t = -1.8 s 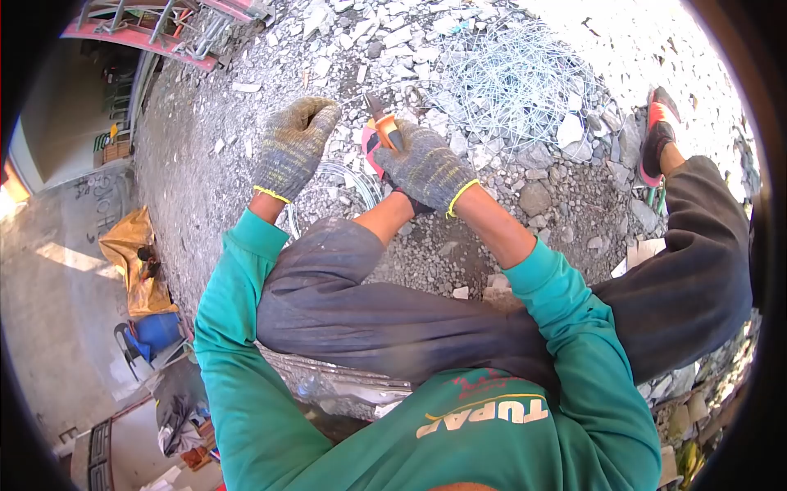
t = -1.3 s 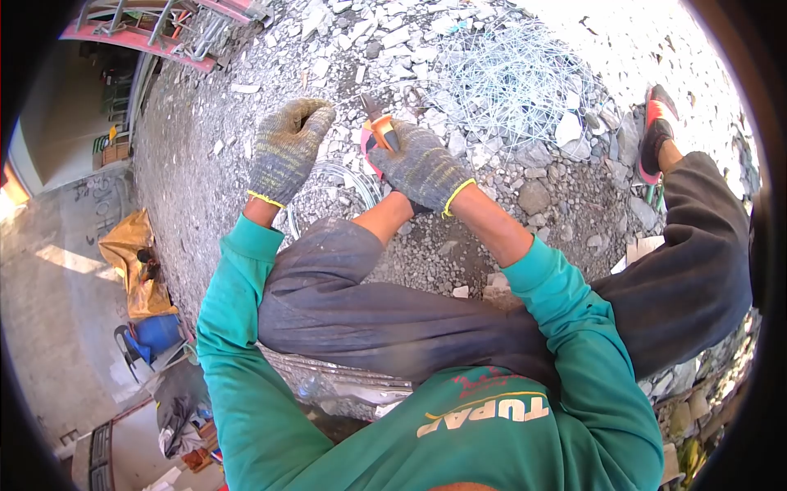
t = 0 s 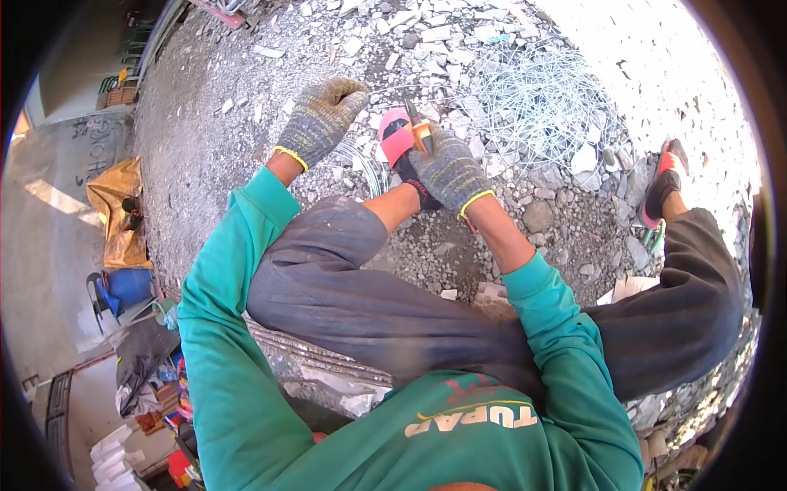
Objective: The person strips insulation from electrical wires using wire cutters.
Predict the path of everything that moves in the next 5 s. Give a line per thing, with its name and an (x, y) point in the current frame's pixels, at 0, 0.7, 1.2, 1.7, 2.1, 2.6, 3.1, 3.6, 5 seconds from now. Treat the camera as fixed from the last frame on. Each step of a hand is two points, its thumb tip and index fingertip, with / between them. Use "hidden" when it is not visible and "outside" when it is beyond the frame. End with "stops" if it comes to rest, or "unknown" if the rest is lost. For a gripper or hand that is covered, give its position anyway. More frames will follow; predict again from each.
orange-handled wire cutters: (419, 129) (418, 127) (443, 125) (526, 96) (483, 114) (464, 89) (564, 74) (573, 77) (437, 99)
thin silver wire strand: (386, 91) (408, 104) (431, 104) (310, 121) (213, 153) (421, 106) (481, 95) (465, 91) (418, 62)
left hand: (365, 95)/(362, 93) (400, 111)/(396, 106) (423, 109)/(418, 102) (278, 71)/(274, 59) (188, 136)/(197, 131) (408, 133)/(414, 120) (446, 107)/(446, 94) (409, 106)/(409, 93) (404, 76)/(404, 62)
right hand: (416, 153)/(428, 136) (399, 145)/(411, 150) (432, 134)/(442, 135) (514, 113)/(520, 123) (464, 128)/(468, 135) (418, 110)/(417, 105) (523, 72)/(515, 72) (544, 78)/(535, 68) (435, 122)/(439, 93)

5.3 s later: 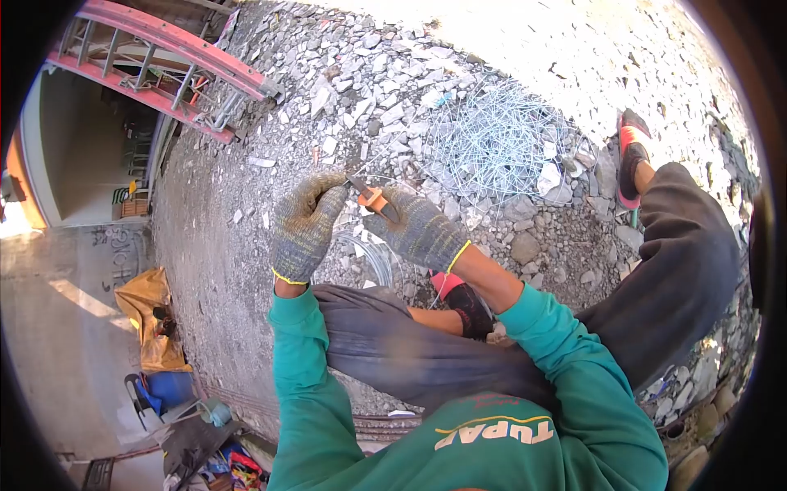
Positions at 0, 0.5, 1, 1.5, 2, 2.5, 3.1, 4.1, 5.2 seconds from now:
orange-handled wire cutters: (371, 199) (371, 203) (419, 146) (379, 197) (381, 196) (398, 194) (452, 147) (449, 148) (417, 181)
thin silver wire strand: (353, 176) (348, 178) (337, 154) (353, 174) (365, 184) (380, 184) (368, 180) (357, 176) (355, 165)
left hand: (341, 193)/(341, 180) (331, 199)/(332, 184) (298, 184)/(304, 179) (344, 190)/(344, 181) (358, 197)/(357, 186) (371, 197)/(371, 186) (353, 204)/(351, 197) (337, 198)/(337, 190) (333, 183)/(333, 178)
right hand: (372, 222)/(374, 200) (369, 229)/(367, 216) (436, 151)/(399, 165) (380, 221)/(381, 197) (382, 219)/(379, 198) (385, 203)/(392, 196) (439, 158)/(452, 162) (438, 166)/(448, 160) (407, 204)/(413, 203)

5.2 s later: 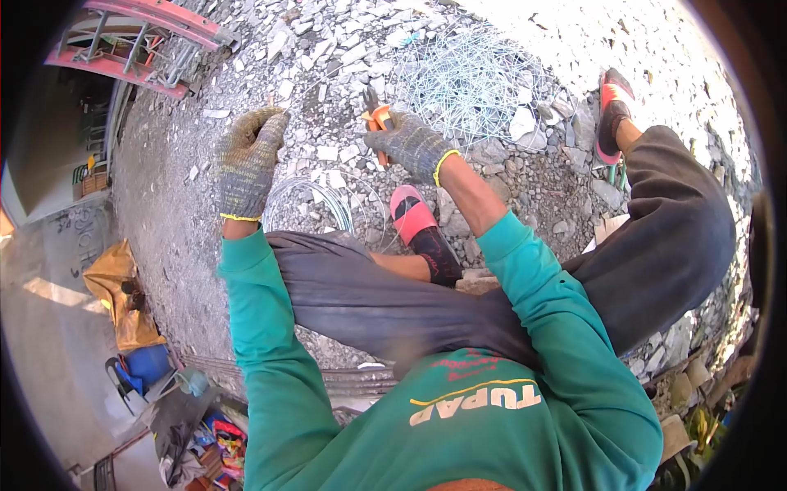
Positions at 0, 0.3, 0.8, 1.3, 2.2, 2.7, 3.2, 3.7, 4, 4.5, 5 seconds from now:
orange-handled wire cutters: (378, 117) (340, 129) (336, 133) (326, 138) (345, 136) (333, 139) (412, 81) (422, 70) (421, 83) (427, 74) (422, 87)
thin silver wire strand: (307, 98) (302, 109) (303, 116) (295, 124) (290, 112) (310, 112) (299, 117) (320, 112) (315, 109) (329, 95) (305, 103)
left hand: (282, 119)/(282, 115) (288, 125)/(289, 120) (289, 134)/(290, 128) (278, 140)/(280, 134) (279, 126)/(279, 122) (308, 131)/(308, 124) (279, 138)/(283, 130) (310, 129)/(308, 125) (301, 126)/(299, 121) (288, 121)/(287, 117) (282, 117)/(281, 115)
right hand: (366, 141)/(374, 140) (333, 157)/(345, 138) (326, 161)/(343, 148) (320, 160)/(331, 156) (345, 160)/(345, 143) (333, 162)/(338, 145) (389, 95)/(394, 108) (405, 95)/(416, 90) (405, 104)/(410, 102) (423, 80)/(402, 88) (413, 111)/(420, 110)

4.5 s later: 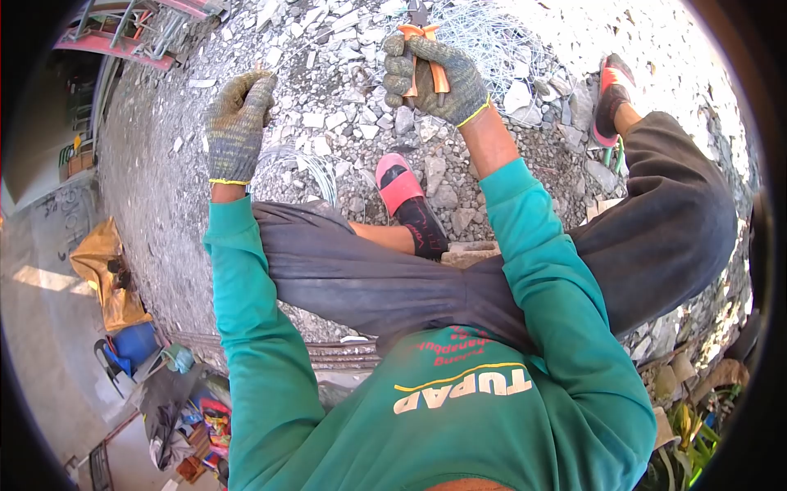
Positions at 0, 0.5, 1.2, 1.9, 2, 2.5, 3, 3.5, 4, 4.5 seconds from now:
orange-handled wire cutters: (419, 34) (414, 52) (354, 75) (328, 81) (325, 81) (333, 74) (334, 74) (332, 78) outside (332, 93)
thin silver wire strand: (314, 53) (289, 63) (288, 57) (288, 62) (288, 64) (295, 61) (293, 61) (291, 63) (313, 25) (281, 64)
left hand: (269, 80)/(269, 76) (263, 76)/(262, 75) (265, 76)/(264, 72) (268, 83)/(267, 80) (269, 82)/(267, 81) (268, 81)/(269, 80) (269, 83)/(269, 79) (266, 84)/(268, 80) (253, 81)/(266, 76) (266, 82)/(261, 78)
right hand: (415, 40)/(392, 47) (403, 75)/(410, 75) (348, 102)/(356, 94) (331, 108)/(337, 89) (327, 107)/(336, 89) (333, 98)/(343, 83) (334, 99)/(341, 85) (330, 97)/(343, 84) outside (333, 113)/(340, 99)

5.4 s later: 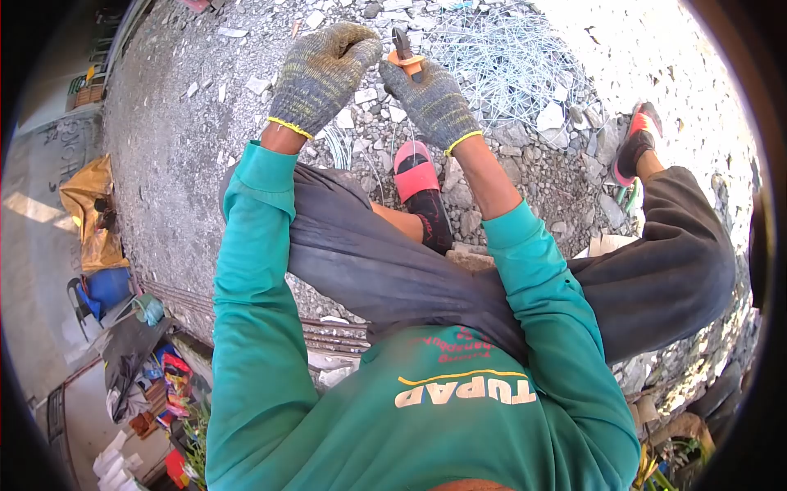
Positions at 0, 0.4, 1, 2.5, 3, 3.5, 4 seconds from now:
orange-handled wire cutters: (406, 60) (472, 51) (421, 134) (479, 48) (480, 30) (467, 24) (350, 58)
thin silver wire strand: (386, 43) (385, 46) (377, 23) (357, 30) (417, 57) (371, 38) (318, 24)
left hand: (374, 49)/(371, 38) (365, 55)/(361, 48) (339, 23)/(338, 12) (256, 23)/(270, 27) (394, 82)/(395, 95) (330, 61)/(330, 44) (299, 52)/(299, 36)
right hand: (383, 73)/(395, 74) (443, 55)/(452, 70) (414, 148)/(429, 140) (453, 54)/(455, 61) (448, 36)/(437, 32) (428, 45)/(433, 43) (357, 88)/(362, 56)

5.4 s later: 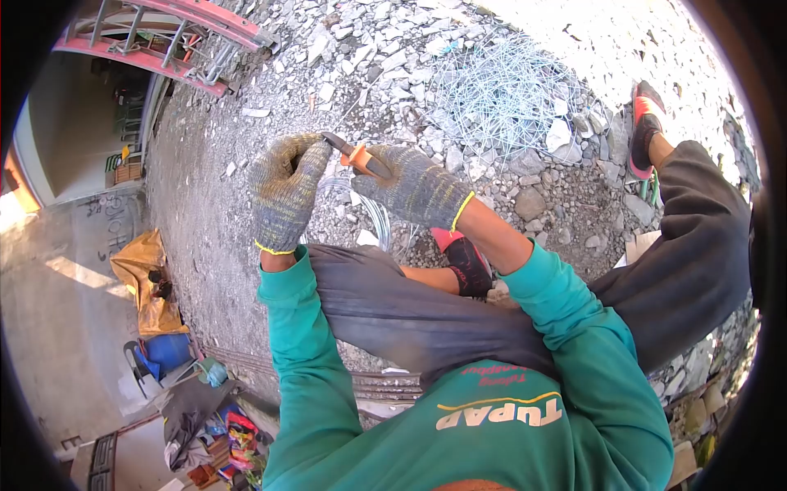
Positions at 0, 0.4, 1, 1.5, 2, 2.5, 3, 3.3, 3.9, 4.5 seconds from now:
orange-handled wire cutters: (355, 156) (408, 91) (402, 127) (368, 138) (370, 145) (446, 93) (427, 120) (375, 141) (370, 148) (410, 92)
thin silver wire strand: (325, 130) (324, 97) (317, 114) (337, 123) (345, 131) (352, 138) (355, 126) (341, 126) (335, 133) (329, 99)
left hand: (323, 147)/(320, 139) (276, 140)/(280, 134) (297, 135)/(296, 134) (327, 140)/(322, 138) (338, 146)/(332, 142) (331, 155)/(330, 147) (337, 142)/(334, 139) (333, 143)/(331, 140) (326, 150)/(325, 145) (296, 149)/(302, 143)
right hand: (357, 179)/(363, 168) (431, 100)/(389, 127) (405, 155)/(409, 133) (378, 161)/(375, 137) (370, 167)/(372, 154) (431, 107)/(442, 115) (424, 146)/(430, 144) (380, 167)/(382, 148) (370, 170)/(377, 157) (462, 88)/(424, 114)

